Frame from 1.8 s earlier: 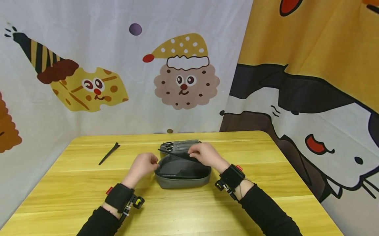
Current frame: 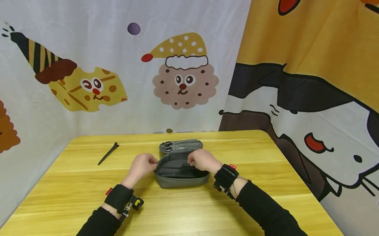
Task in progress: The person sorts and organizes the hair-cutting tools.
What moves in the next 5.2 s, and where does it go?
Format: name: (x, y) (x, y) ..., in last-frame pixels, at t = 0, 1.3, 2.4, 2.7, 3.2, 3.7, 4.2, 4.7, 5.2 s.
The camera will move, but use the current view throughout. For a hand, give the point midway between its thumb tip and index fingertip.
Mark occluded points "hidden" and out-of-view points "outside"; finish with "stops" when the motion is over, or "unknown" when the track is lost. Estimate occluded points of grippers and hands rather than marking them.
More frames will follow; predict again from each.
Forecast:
left hand: (157, 165) (157, 166) (153, 159) (145, 153) (128, 147) (113, 149) (107, 152) (106, 154) (106, 158)
right hand: (190, 165) (187, 162) (186, 159) (186, 157) (190, 154) (191, 154) (199, 149) (207, 146) (211, 145)

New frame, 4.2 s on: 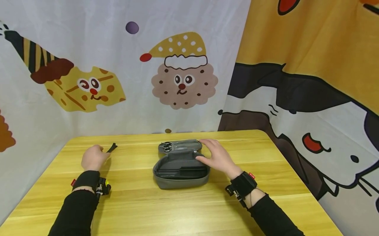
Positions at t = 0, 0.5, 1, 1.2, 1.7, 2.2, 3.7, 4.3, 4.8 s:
black hair clip: (110, 151) (110, 152) (109, 151) (109, 151) (110, 151) (117, 143) (163, 131) (174, 132) (182, 134)
left hand: (105, 153) (104, 155) (104, 159) (103, 160) (104, 160) (113, 151) (159, 139) (169, 142) (176, 145)
right hand: (199, 150) (207, 147) (211, 145) unknown

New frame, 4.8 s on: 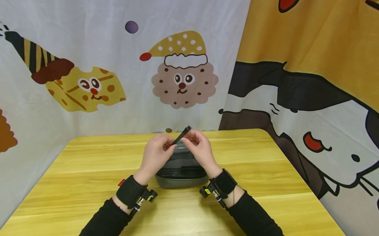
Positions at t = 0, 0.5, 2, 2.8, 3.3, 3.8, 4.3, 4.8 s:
black hair clip: (180, 137) (181, 140) (188, 139) (187, 145) (186, 146) (183, 151) (182, 153) (180, 156)
left hand: (176, 145) (179, 146) (161, 155) (160, 163) stops
right hand: (184, 138) (185, 139) (191, 139) (187, 146) (186, 149) (184, 153) (184, 157) (186, 158)

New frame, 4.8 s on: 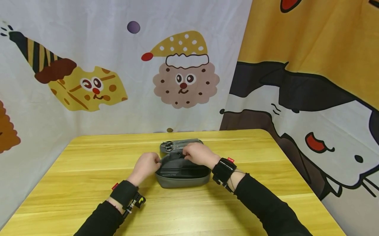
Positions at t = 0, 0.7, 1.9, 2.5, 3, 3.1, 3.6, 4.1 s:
black hair clip: (181, 156) (185, 163) stops
left hand: (160, 165) (160, 165) (159, 165) (160, 165) (161, 165) (162, 164) (160, 154) (159, 149)
right hand: (187, 158) (184, 157) (191, 143) (199, 138) (201, 139) stops

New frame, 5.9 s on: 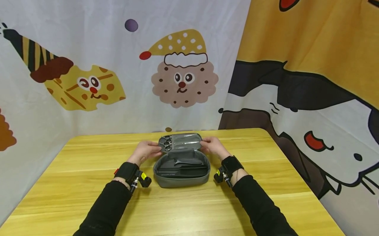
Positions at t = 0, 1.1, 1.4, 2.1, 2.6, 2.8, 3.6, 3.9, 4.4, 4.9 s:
left hand: (160, 147) (158, 143) (157, 143) (157, 149) (157, 153) (158, 155) (158, 160) stops
right hand: (202, 142) (204, 137) (204, 138) (206, 143) (207, 148) (207, 150) (207, 158) (207, 159) stops

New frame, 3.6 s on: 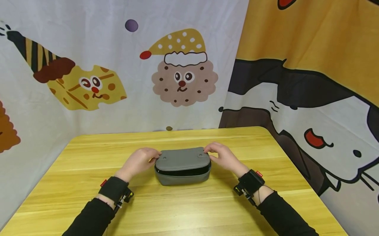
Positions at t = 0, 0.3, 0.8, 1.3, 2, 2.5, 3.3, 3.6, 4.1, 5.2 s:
left hand: (159, 158) (158, 160) (159, 160) (159, 160) (160, 158) (174, 161) (184, 166) (185, 167) (182, 167) (174, 156)
right hand: (207, 156) (207, 157) (207, 159) (207, 159) (208, 157) (207, 155) (206, 151) (204, 152) (202, 153) (198, 163)

